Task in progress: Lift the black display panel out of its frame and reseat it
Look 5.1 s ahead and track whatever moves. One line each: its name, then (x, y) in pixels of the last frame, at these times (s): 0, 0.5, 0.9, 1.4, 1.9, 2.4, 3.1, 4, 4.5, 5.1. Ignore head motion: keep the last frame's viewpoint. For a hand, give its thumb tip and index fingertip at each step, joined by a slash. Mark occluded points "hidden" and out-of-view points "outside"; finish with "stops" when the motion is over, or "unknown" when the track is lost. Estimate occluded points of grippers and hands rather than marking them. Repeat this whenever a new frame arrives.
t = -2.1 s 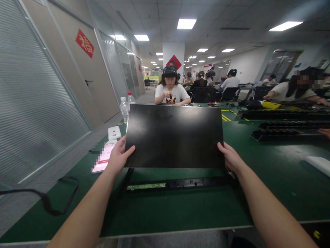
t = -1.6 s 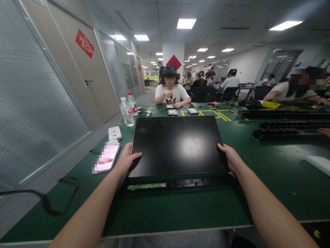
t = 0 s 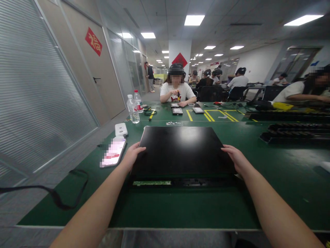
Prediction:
left hand: (147, 148)/(147, 142) (134, 145)/(140, 134) (135, 147)/(141, 135) (137, 147)/(143, 133) (137, 147)/(144, 135) (147, 148)/(148, 141) (150, 150)/(150, 143) (148, 146)/(145, 143) (146, 147)/(145, 144) (145, 146)/(146, 143)
right hand: (220, 149)/(221, 145) (218, 150)/(217, 147) (219, 150)/(220, 143) (221, 149)/(221, 142) (223, 149)/(223, 145) (226, 148)/(227, 145) (228, 150)/(227, 149) (226, 151)/(224, 151) stops

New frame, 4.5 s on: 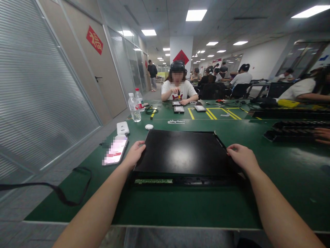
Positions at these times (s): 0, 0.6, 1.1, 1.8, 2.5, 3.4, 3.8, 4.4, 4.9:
left hand: (148, 145)/(147, 143) (146, 144)/(147, 142) (146, 145)/(147, 142) (147, 145)/(148, 141) (147, 147)/(146, 145) (150, 153)/(146, 150) (150, 153)/(146, 150) (152, 156)/(149, 146) (147, 177)/(156, 152)

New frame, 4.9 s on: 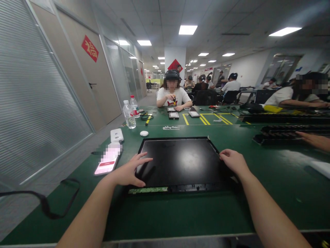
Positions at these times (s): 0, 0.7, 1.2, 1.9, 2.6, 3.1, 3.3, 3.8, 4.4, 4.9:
left hand: (142, 185)/(152, 159) (137, 186)/(151, 160) (137, 187)/(151, 161) (138, 185)/(149, 166) (142, 161)/(143, 155) (137, 163)/(142, 156) (137, 163)/(142, 156) (136, 162)/(143, 156) (138, 160)/(141, 157) (140, 153)/(141, 146)

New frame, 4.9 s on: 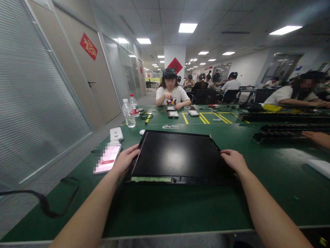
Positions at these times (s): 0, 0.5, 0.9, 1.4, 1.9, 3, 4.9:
black display panel: (179, 154) (178, 153) (178, 153) (178, 153) (178, 152) (174, 150) (234, 134)
left hand: (140, 151)/(141, 145) (139, 150)/(138, 143) (143, 152)/(139, 144) (144, 152)/(145, 145) (142, 154)/(146, 145) (139, 148)/(141, 140) (144, 159)/(145, 154)
right hand: (222, 155)/(219, 154) (222, 155)/(219, 155) (221, 156)/(219, 156) (221, 156)/(219, 156) (221, 156)/(218, 156) (217, 156)/(215, 152) (248, 146)/(259, 145)

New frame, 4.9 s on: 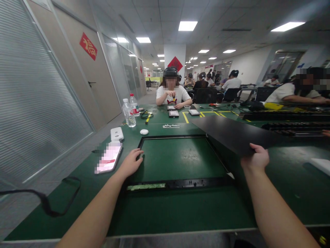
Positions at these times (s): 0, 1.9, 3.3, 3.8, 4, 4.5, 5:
black display panel: (235, 133) (237, 139) hidden hidden hidden (236, 138) (216, 137)
right hand: (249, 145)/(260, 144) (240, 149)/(247, 151) unknown

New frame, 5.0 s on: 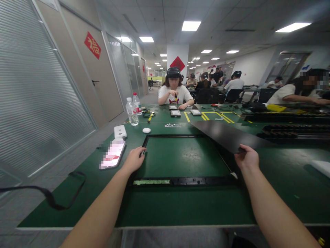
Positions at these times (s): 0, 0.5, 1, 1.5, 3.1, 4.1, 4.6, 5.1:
black display panel: (217, 137) (197, 136) (181, 144) (172, 145) (174, 151) (178, 152) stops
left hand: (144, 154)/(147, 151) (133, 139)/(145, 140) (138, 145)/(138, 141) (135, 144)/(133, 140) unknown

